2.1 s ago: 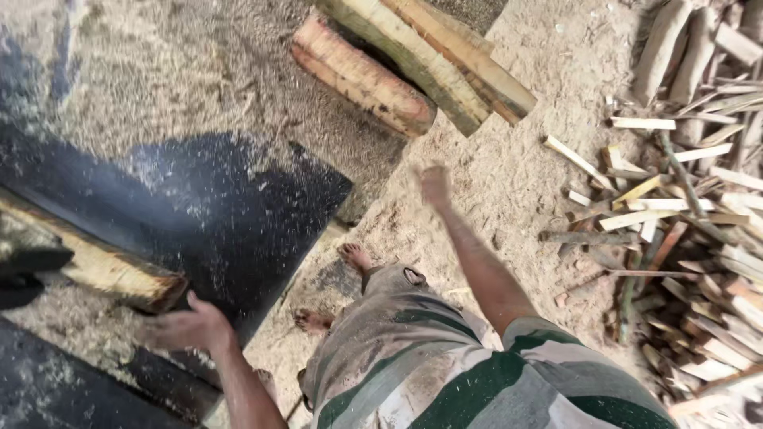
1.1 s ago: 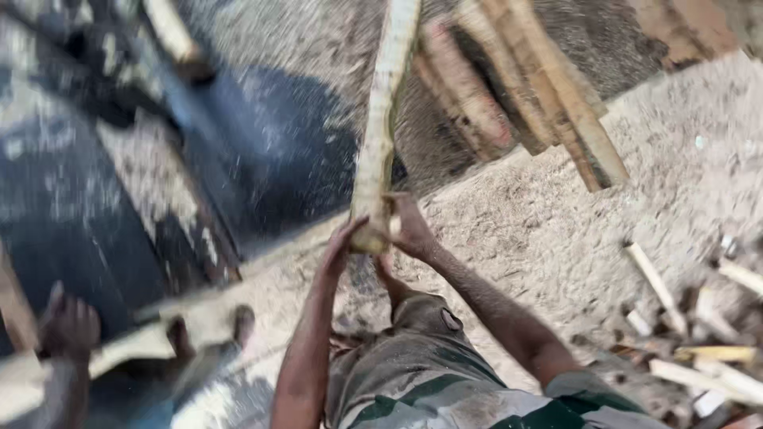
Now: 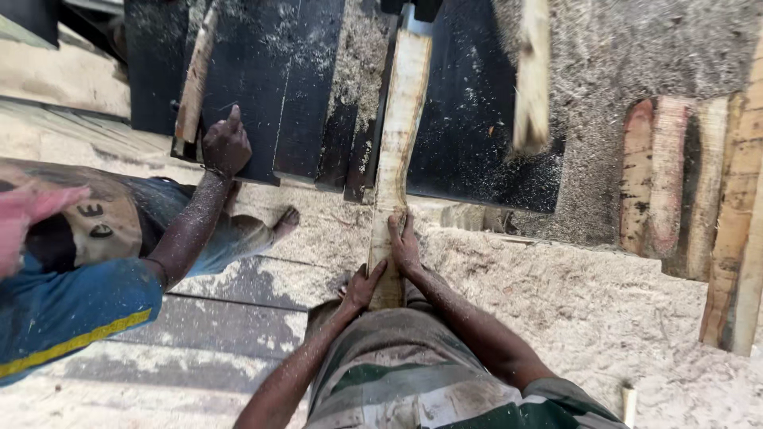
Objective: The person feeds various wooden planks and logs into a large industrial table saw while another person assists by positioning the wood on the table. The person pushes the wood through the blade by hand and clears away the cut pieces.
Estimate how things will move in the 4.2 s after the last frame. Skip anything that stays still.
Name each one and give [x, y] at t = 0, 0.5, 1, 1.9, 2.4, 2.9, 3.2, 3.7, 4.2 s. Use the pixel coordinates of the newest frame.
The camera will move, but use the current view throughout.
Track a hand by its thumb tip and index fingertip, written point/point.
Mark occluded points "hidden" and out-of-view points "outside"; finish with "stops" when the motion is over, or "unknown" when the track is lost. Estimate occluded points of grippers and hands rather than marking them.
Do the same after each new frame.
pale log with greenish bark: [397, 161] [398, 124] [403, 107] [409, 88] [408, 70] [436, 7] outside outside [424, 181]
left hand: [385, 262]/[373, 265] [392, 209]/[367, 177] [404, 147]/[372, 115] [392, 150]/[386, 119] [404, 165]/[381, 140] [338, 305]/[326, 307] [333, 305]/[321, 306] [331, 277]/[320, 265] [387, 284]/[376, 269]
right hand: [390, 216]/[407, 206] [392, 160]/[412, 153] [399, 94]/[424, 90] [409, 102]/[420, 91] [420, 24]/[419, 25] [473, 11]/outside [550, 136]/[582, 131] [448, 157]/[478, 133] [381, 244]/[434, 205]

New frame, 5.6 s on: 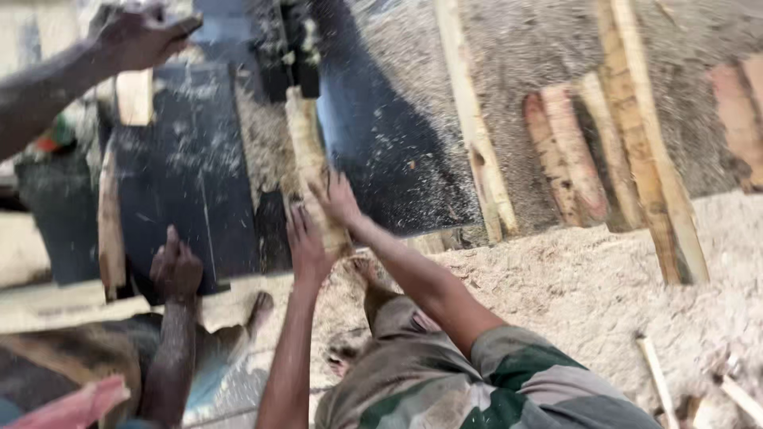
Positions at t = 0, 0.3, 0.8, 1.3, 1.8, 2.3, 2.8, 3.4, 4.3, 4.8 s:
long pale plank with a dark knot: [469, 113] [469, 113] [469, 113] [469, 113] [469, 113] [469, 113] [469, 113] [469, 113] [469, 113] [436, 153]
pale log with greenish bark: [312, 167] [313, 171] [307, 134] [329, 114] [354, 92] [357, 204] [314, 194] [307, 157] [302, 131] hidden
left hand: [351, 241]/[308, 206] [318, 265]/[319, 236] [301, 175]/[291, 152] [320, 354]/[310, 351] [310, 337]/[298, 328] [365, 330]/[355, 320] [343, 320]/[332, 301] [337, 197]/[295, 166] [305, 178]/[299, 163] [413, 271]/[384, 251]
right hand: [299, 179]/[329, 149] [329, 210]/[331, 191] [314, 106]/[312, 103] [341, 52]/[337, 47] [388, 145]/[401, 128] [351, 265]/[367, 223] [308, 274]/[331, 232] [280, 153]/[305, 142] [385, 131]/[402, 121] [414, 203]/[437, 186]

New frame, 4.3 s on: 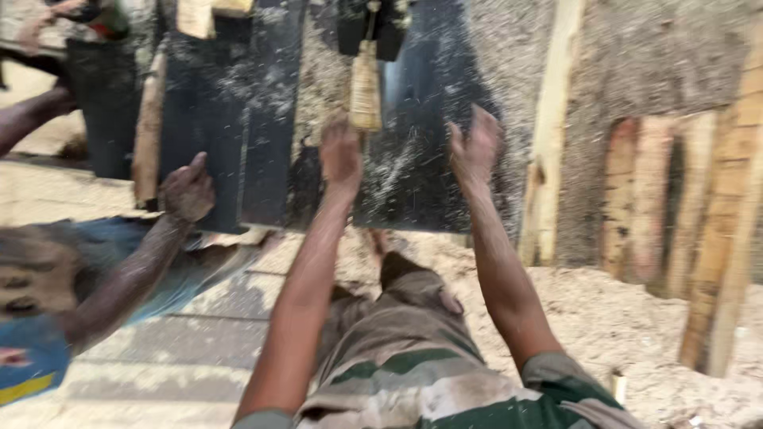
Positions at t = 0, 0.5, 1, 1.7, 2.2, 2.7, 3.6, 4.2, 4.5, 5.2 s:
long pale plank with a dark knot: [553, 125] [498, 152] [381, 262] [346, 198] [344, 160] [350, 115] [359, 139] [366, 92] [391, 20] [391, 20]
short reddish log: [637, 199] [637, 199] [637, 199] [637, 199] [637, 199] [637, 199] [637, 199] [637, 199] [637, 199] [605, 209]
left hand: [353, 139]/[352, 121] [432, 268]/[409, 236] [354, 398]/[353, 388] [337, 340]/[335, 336] [365, 281]/[331, 246] [372, 194]/[338, 156] [350, 213]/[352, 194] [369, 169]/[359, 148] [380, 277]/[380, 259] [400, 299]/[389, 276]
right hand: [454, 116]/[477, 108] [456, 201]/[487, 190] [346, 332]/[375, 298] [320, 256]/[360, 227] [324, 233]/[357, 195] [328, 142]/[362, 118] [356, 184]/[365, 169] [467, 249]/[483, 233] [560, 294]/[603, 294] [584, 227]/[609, 212]

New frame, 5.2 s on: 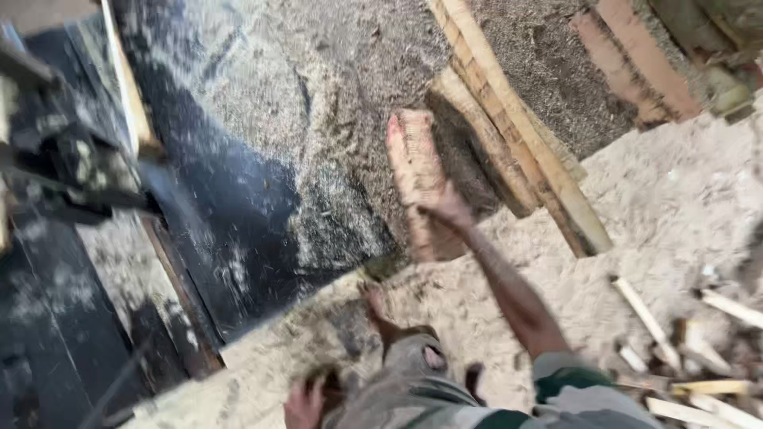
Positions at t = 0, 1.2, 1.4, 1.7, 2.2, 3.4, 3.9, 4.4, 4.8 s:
short reddish log: [422, 181] [188, 263] [176, 242] [170, 249] [165, 216] hidden [159, 135] [242, 274] [192, 264]
left hand: [326, 372]/[307, 357] [251, 348]/[214, 327] [221, 315]/[195, 294] [221, 315]/[188, 297] [195, 257]/[172, 241] [252, 423]/[247, 422] [256, 399]/[252, 392] [281, 396]/[253, 382] [247, 355]/[228, 337]
right hand: [415, 205]/[436, 178] [170, 311]/[216, 247] [151, 284]/[197, 220] [168, 273]/[194, 232] [142, 213]/[163, 188] [178, 186]/[188, 151] [233, 208]/[239, 192] [227, 310]/[269, 252] [154, 311]/[195, 246]

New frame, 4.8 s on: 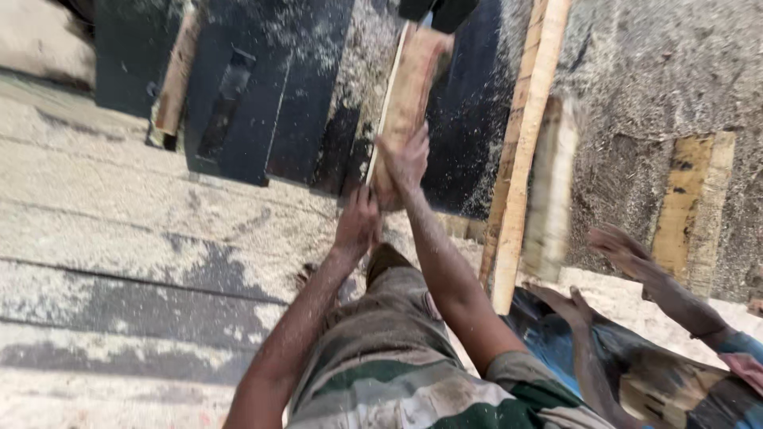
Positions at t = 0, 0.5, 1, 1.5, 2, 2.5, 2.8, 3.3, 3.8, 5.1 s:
short reddish log: [408, 113] [410, 90] [415, 58] [523, 125] [523, 125] [523, 125] [523, 125] [523, 125] [523, 125] [395, 164]
long orange-tan plank: [525, 143] [525, 143] [525, 143] [509, 156] [397, 207] [369, 218] [371, 174] [392, 120] [401, 88] [420, 42]
left hand: [369, 214]/[370, 189] [382, 155]/[382, 132] [396, 88]/[396, 65] [407, 293]/[407, 280] [349, 341]/[334, 337] [339, 366]/[331, 368] [344, 315]/[330, 320] [390, 228]/[356, 191] [420, 142]/[382, 87] [371, 258]/[369, 233]
right hand: [365, 124]/[436, 104] [427, 88]/[437, 77] [457, 34]/[472, 18] [470, 252]/[526, 230] [361, 322]/[392, 293] [356, 278]/[378, 250] [355, 231]/[386, 206] [355, 188]/[399, 160] [375, 78]/[426, 61] [362, 198]/[414, 175]

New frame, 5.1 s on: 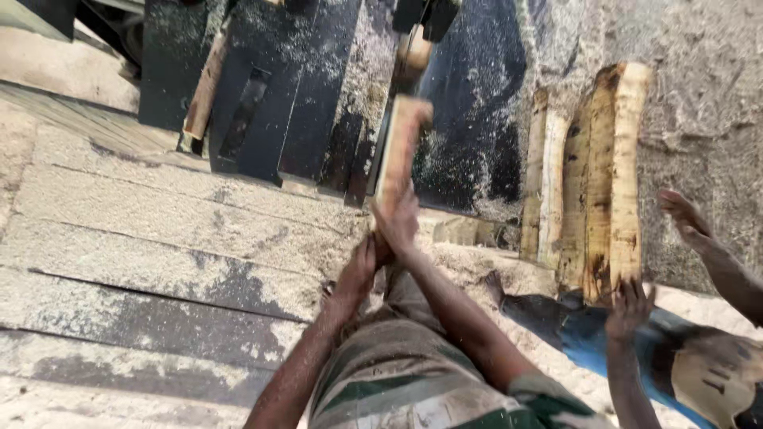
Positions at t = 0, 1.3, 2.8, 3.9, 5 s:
short reddish log: [398, 167] [410, 63] hidden [510, 48] [515, 77]
long orange-tan plank: [414, 54] [414, 54] [366, 254] [387, 126] [398, 94]
left hand: [379, 257]/[376, 233] [395, 86]/[394, 79] [344, 413]/[344, 407] [389, 245]/[365, 215] [402, 145]/[374, 112]
right hand: [367, 196]/[416, 175] [417, 35]/[434, 24] [342, 287]/[377, 262] [352, 198]/[386, 171] [504, 95]/[539, 79]

